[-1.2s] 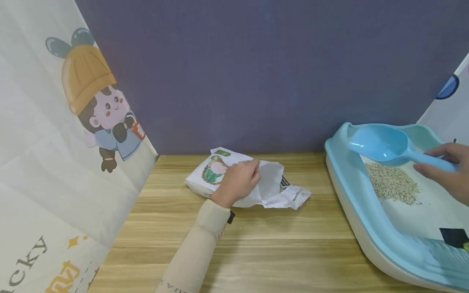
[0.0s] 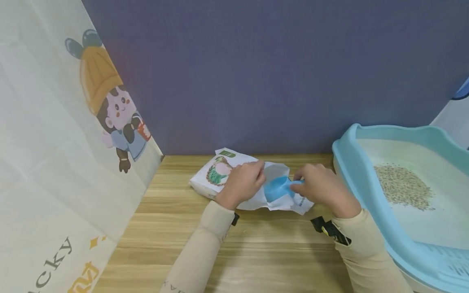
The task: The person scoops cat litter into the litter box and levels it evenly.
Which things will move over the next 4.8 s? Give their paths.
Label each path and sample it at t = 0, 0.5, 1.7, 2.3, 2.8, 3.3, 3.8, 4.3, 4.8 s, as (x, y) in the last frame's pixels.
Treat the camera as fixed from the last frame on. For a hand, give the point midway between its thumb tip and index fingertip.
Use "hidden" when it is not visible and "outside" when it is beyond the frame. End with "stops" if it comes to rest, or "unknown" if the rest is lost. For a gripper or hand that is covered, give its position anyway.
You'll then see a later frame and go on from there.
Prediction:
blue plastic scoop: (280, 188) (279, 189) (270, 182) (271, 183) (272, 183) (273, 182) (275, 180) (279, 179) (284, 178)
right hand: (296, 188) (295, 190) (283, 188) (287, 192) (289, 194) (292, 196) (294, 193) (303, 191) (311, 190)

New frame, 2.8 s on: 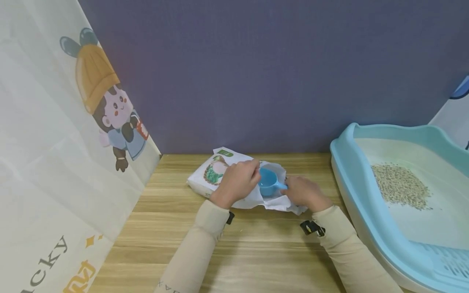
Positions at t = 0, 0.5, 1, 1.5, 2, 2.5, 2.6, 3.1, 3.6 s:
blue plastic scoop: (269, 182) (270, 182) (272, 179) (276, 179) (281, 178) (285, 178) (286, 178) (295, 179) (317, 162)
right hand: (286, 194) (289, 195) (291, 192) (300, 191) (308, 190) (318, 188) (320, 188) (331, 185) (354, 178)

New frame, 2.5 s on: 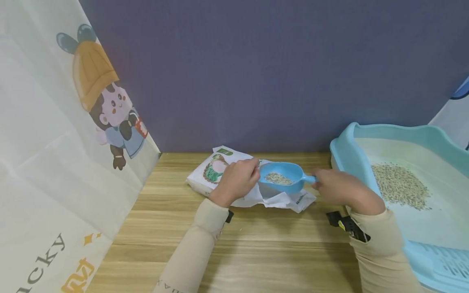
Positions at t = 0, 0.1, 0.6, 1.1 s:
blue plastic scoop: (285, 177) (287, 178) (295, 179) (317, 161)
right hand: (318, 188) (320, 188) (332, 185) (354, 178)

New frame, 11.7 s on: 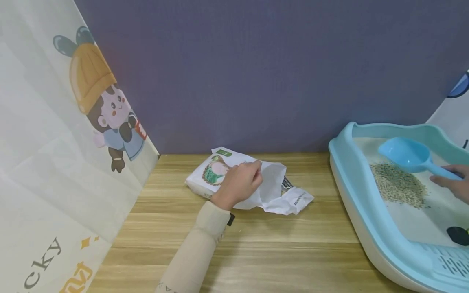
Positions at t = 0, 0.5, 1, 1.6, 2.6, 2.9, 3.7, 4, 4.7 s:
blue plastic scoop: hidden (422, 143) (403, 135) (372, 122) (310, 151) (309, 164) (311, 171) stops

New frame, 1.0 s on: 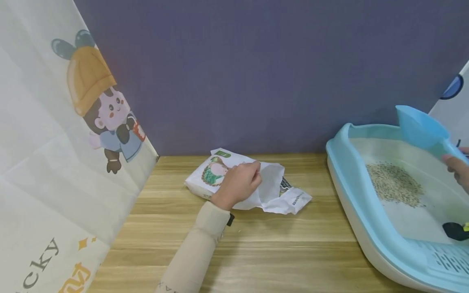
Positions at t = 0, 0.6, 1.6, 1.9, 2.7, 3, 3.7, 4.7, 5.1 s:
blue plastic scoop: (398, 135) (368, 122) (307, 151) (307, 164) (309, 171) stops
left hand: (257, 176) (259, 177) (257, 182) (257, 182) (257, 182) (256, 182) (260, 181) (263, 221) (255, 210)

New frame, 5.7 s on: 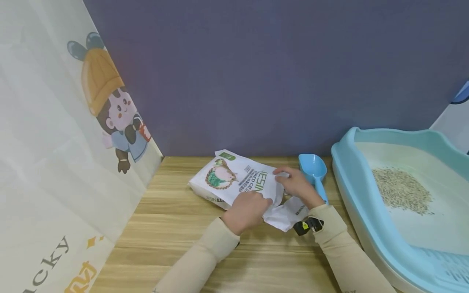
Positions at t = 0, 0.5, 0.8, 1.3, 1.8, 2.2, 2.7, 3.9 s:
white cat litter bag: (244, 185) (244, 185) (244, 185) (244, 184) (242, 183) (234, 182) stops
left hand: (264, 212) (261, 216) (260, 216) (253, 210) (239, 200) (227, 195) (220, 187) (223, 199)
right hand: (278, 175) (277, 180) (282, 179) (285, 183) (282, 185) (278, 184) (277, 185) (276, 180)

